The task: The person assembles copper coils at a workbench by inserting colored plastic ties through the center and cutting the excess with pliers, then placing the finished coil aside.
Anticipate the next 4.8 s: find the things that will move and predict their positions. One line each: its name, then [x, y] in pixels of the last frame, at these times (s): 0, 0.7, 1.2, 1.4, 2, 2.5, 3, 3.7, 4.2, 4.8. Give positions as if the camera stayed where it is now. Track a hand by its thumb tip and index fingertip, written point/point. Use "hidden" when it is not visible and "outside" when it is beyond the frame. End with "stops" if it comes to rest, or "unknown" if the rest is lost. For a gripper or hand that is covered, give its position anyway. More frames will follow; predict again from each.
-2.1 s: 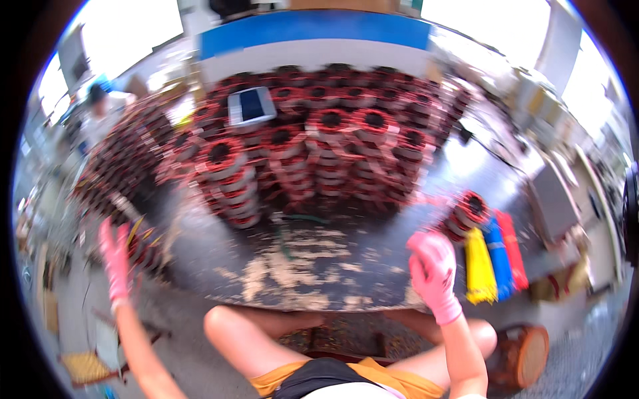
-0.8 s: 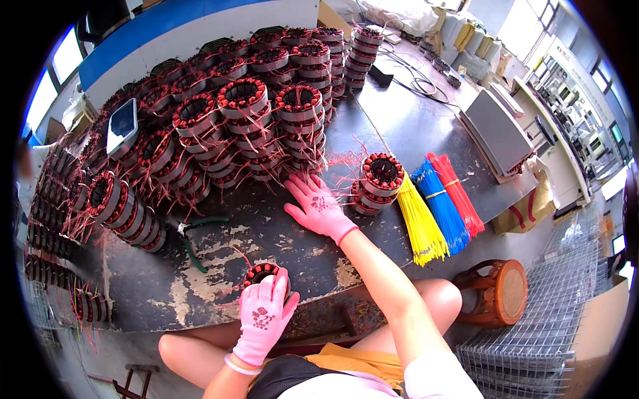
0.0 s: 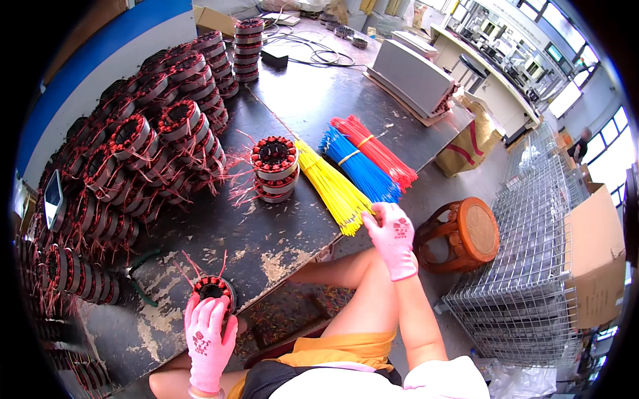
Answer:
copper-wound stator coil: [214, 295] [219, 294] [212, 306] [200, 305] [205, 299] stops
yellow lead wire: hidden hidden [296, 200] [171, 330] [201, 304] [198, 301] [201, 305] [197, 309] [206, 306] [213, 303]
left hand: [230, 320]/[226, 301] [242, 310]/[230, 285] [236, 323]/[216, 308] [241, 321]/[233, 306] [222, 290]/[218, 276] [218, 287]/[213, 272] [219, 284]/[212, 273] [232, 293]/[230, 283] [240, 291]/[233, 285] [246, 292]/[241, 286]
right hand: [363, 216]/[373, 212] [379, 207]/[383, 208] [352, 250]/[351, 251] [251, 319]/[247, 312] [260, 306]/[258, 298] [236, 245]/[237, 252] [228, 278]/[232, 283] [245, 279]/[238, 275] [242, 276]/[238, 275] [258, 289]/[247, 276]

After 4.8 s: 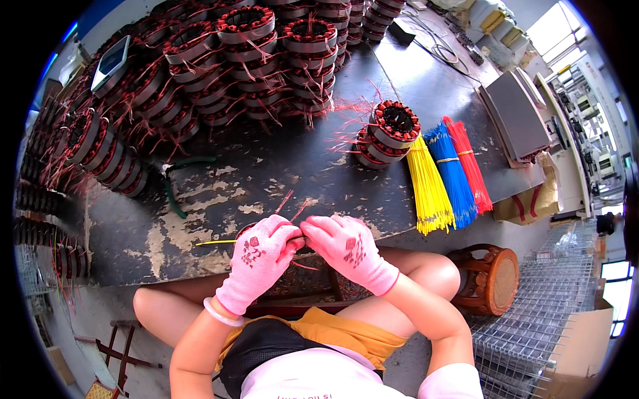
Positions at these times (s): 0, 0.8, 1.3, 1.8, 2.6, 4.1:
left hand: [297, 243]/[296, 235] [293, 243]/[295, 235] [294, 246]/[297, 236] [295, 247]/[299, 237] [290, 248]/[295, 237] [267, 238]/[276, 222]
right hand: [308, 245]/[305, 227] [313, 232]/[316, 219] [309, 248]/[313, 241] [311, 247]/[305, 251] [313, 243]/[320, 234] [317, 250]/[293, 238]

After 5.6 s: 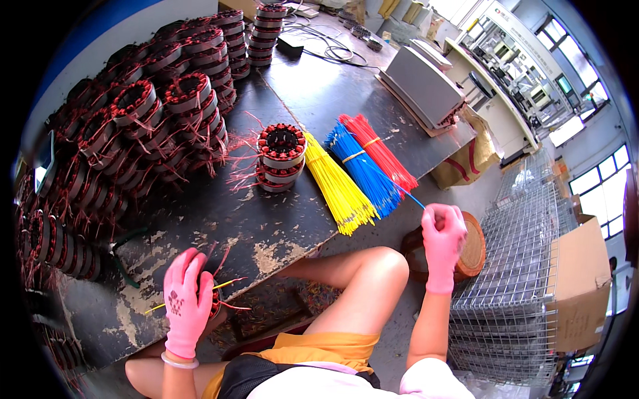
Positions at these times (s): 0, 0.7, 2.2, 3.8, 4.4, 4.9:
yellow lead wire: [194, 296] [180, 294] stops
blue lead wire: [401, 190] [186, 297] [193, 294] stops
left hand: [205, 277]/[201, 259] [205, 280]/[200, 260] [230, 286]/[224, 278] stops
right hand: [426, 213]/[428, 214] [221, 269]/[223, 270] [246, 284]/[230, 265] [243, 280]/[241, 281] [240, 275]/[239, 263] [243, 282]/[244, 278]

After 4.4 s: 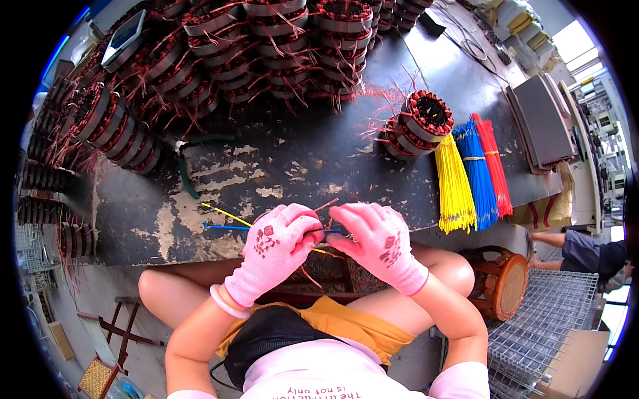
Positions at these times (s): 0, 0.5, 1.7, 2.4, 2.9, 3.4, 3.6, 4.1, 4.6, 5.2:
blue lead wire: [265, 228] [262, 229] [260, 228] [256, 227] [250, 235] stops
left hand: [310, 235]/[314, 227] [311, 238]/[317, 228] [305, 242]/[309, 234] [307, 242]/[311, 232] [205, 287]/[202, 266] [254, 378]/[266, 378] [259, 377]/[266, 383] [260, 387]/[257, 392] [248, 372]/[254, 376] [257, 376]/[257, 361]
right hand: [331, 229]/[336, 215] [330, 237]/[330, 232] [330, 246]/[329, 236] [329, 244]/[321, 234] [329, 296]/[309, 281] [256, 379]/[240, 368] [266, 386]/[249, 378] [284, 383]/[264, 384] [290, 387]/[270, 389] [293, 388]/[255, 376]

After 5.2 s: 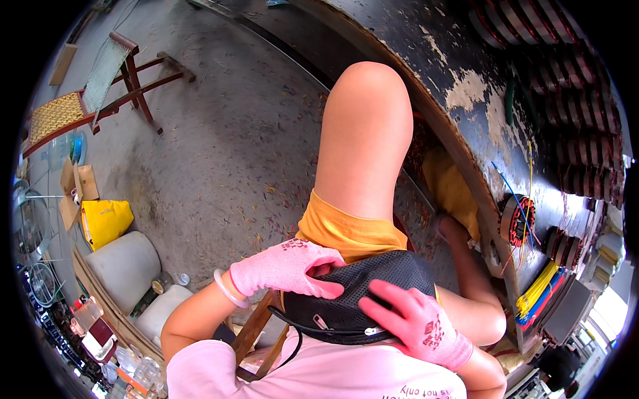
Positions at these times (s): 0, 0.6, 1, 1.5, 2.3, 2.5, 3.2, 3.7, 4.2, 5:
left hand: [341, 296]/[336, 272] [327, 291]/[330, 271] [330, 315]/[325, 263] [318, 284]/[319, 262] [328, 292]/[316, 264] [323, 288]/[312, 270] [306, 317]/[329, 268] [334, 297]/[337, 263] [345, 273]/[339, 252] [349, 320]/[338, 288]
right hand: [388, 338]/[364, 303] [383, 339]/[362, 323] [360, 290]/[359, 268] [349, 299]/[352, 255] [351, 287]/[350, 245] [353, 295]/[351, 250] [382, 326]/[372, 305] [390, 329]/[379, 324] [382, 332]/[359, 325] [384, 331]/[367, 328]

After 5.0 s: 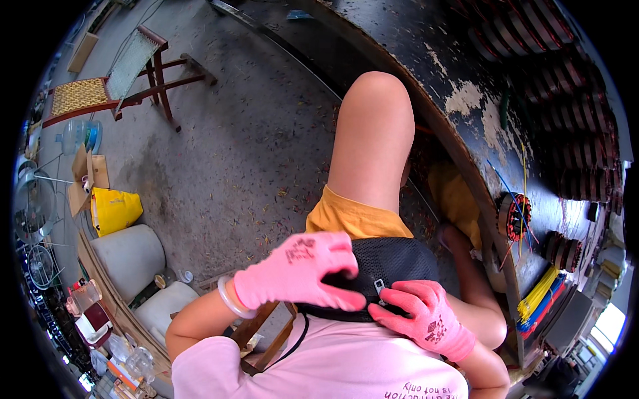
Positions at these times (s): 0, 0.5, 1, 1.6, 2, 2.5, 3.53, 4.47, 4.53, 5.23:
left hand: [355, 304]/[346, 273] [359, 289]/[348, 273] [342, 269]/[340, 261] [320, 304]/[314, 289] [333, 297]/[324, 281] [327, 279]/[320, 271] [297, 300]/[294, 276] [321, 286]/[318, 289] [325, 283]/[324, 287] [337, 291]/[335, 237]
right hand: [388, 320]/[372, 313] [390, 316]/[380, 309] [386, 310]/[384, 310] [386, 314]/[384, 308] [386, 308]/[389, 309] [386, 307]/[388, 309] [379, 304]/[381, 302] [382, 303]/[386, 303] [382, 301]/[387, 302] [365, 276]/[371, 263]

